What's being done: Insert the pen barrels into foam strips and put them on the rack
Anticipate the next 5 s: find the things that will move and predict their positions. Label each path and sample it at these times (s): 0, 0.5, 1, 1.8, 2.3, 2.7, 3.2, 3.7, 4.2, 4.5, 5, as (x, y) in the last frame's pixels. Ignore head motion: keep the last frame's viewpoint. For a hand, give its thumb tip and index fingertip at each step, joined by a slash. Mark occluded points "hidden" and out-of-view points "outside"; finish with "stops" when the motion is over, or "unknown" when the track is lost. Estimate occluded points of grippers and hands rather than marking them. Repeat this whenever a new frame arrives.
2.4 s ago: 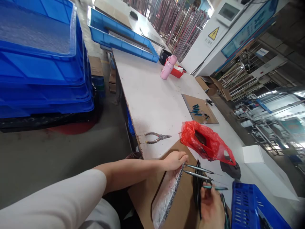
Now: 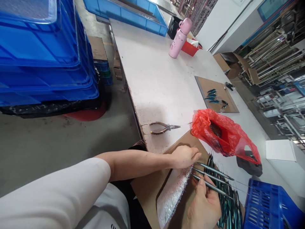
teal metallic pen barrel: (212, 186) (211, 185) (207, 180) (209, 183) (209, 184) stops
teal metallic pen barrel: hidden hidden hidden (212, 202) (212, 212) (206, 197) (203, 192) (204, 193) (202, 194) stops
right hand: (203, 179)/(205, 177) (203, 185)/(207, 177) (211, 178)/(212, 174) (208, 201)/(209, 199) (207, 207)/(205, 200) (200, 190)/(200, 186) (199, 189)/(195, 184) (200, 190)/(198, 185) (198, 189)/(193, 184) stops

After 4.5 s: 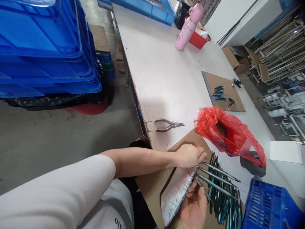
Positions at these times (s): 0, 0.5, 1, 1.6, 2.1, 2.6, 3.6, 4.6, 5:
teal metallic pen barrel: (214, 185) (215, 186) (214, 185) (215, 184) (215, 183) (213, 180) (213, 181) (215, 184) (211, 180)
teal metallic pen barrel: (205, 191) (205, 191) (208, 194) (214, 195) (214, 192) (212, 190) (210, 188) (213, 194) (209, 188)
teal metallic pen barrel: hidden hidden hidden hidden hidden hidden hidden (209, 206) (219, 226)
right hand: (201, 187)/(196, 183) (202, 187)/(197, 182) (203, 189)/(202, 184) (205, 184)/(216, 184) (204, 183)/(211, 181) (205, 186)/(210, 180) unknown

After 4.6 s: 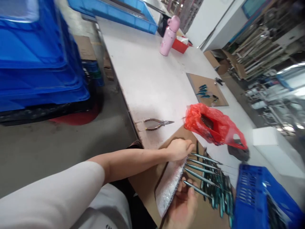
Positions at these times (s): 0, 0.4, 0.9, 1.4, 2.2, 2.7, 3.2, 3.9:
teal metallic pen barrel: (197, 190) (208, 206) (203, 209) (193, 191) (192, 189) (193, 189) (193, 189) (198, 192)
right hand: (189, 187)/(189, 182) (201, 200)/(201, 196) (193, 196)/(194, 194) (190, 188)/(191, 181) (189, 186)/(191, 179) (189, 186)/(190, 180) (189, 186)/(190, 179) (190, 186)/(194, 180)

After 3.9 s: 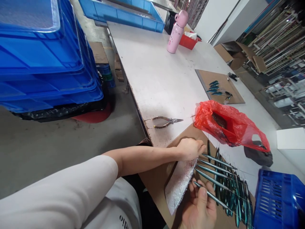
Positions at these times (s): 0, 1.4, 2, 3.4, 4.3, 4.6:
teal metallic pen barrel: (213, 197) (212, 193) (205, 189) (207, 191) stops
right hand: (203, 190)/(207, 184) (202, 186)/(204, 182) (202, 187)/(199, 183) (202, 189)/(203, 184) stops

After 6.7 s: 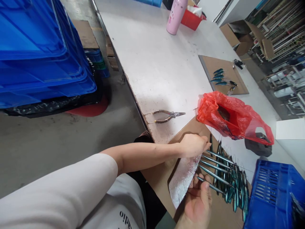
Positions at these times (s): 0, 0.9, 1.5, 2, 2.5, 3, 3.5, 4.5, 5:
teal metallic pen barrel: (214, 175) (216, 175) (212, 168) (214, 169) (214, 172) (215, 174) stops
teal metallic pen barrel: hidden hidden hidden hidden (214, 209) (205, 200) (204, 196) (205, 197) (206, 198)
left hand: (210, 144)/(202, 145) (210, 142)/(204, 144) (209, 134)/(207, 141) (209, 137)/(205, 142) (209, 141)/(202, 143) stops
right hand: (205, 182)/(206, 177) (203, 182)/(205, 177) (214, 158)/(213, 153) (218, 166)/(218, 165) (205, 195)/(205, 193) (203, 194)/(204, 185) stops

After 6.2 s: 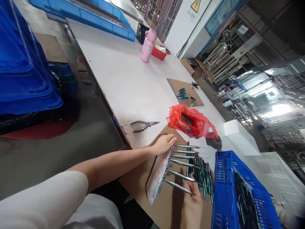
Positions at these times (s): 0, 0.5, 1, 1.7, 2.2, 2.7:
teal metallic pen barrel: (184, 157) (184, 157) (181, 163) (184, 166) stops
teal metallic pen barrel: (183, 163) (184, 164) (181, 175) (183, 178) stops
teal metallic pen barrel: (182, 176) (182, 176) (179, 186) (181, 188) stops
teal metallic pen barrel: hidden hidden (204, 209) (187, 201) (196, 209) (188, 211)
right hand: (185, 182)/(189, 176) (188, 177)/(190, 171) (200, 207)/(201, 202) (183, 197)/(182, 192) (192, 204)/(195, 200) (183, 206)/(183, 202)

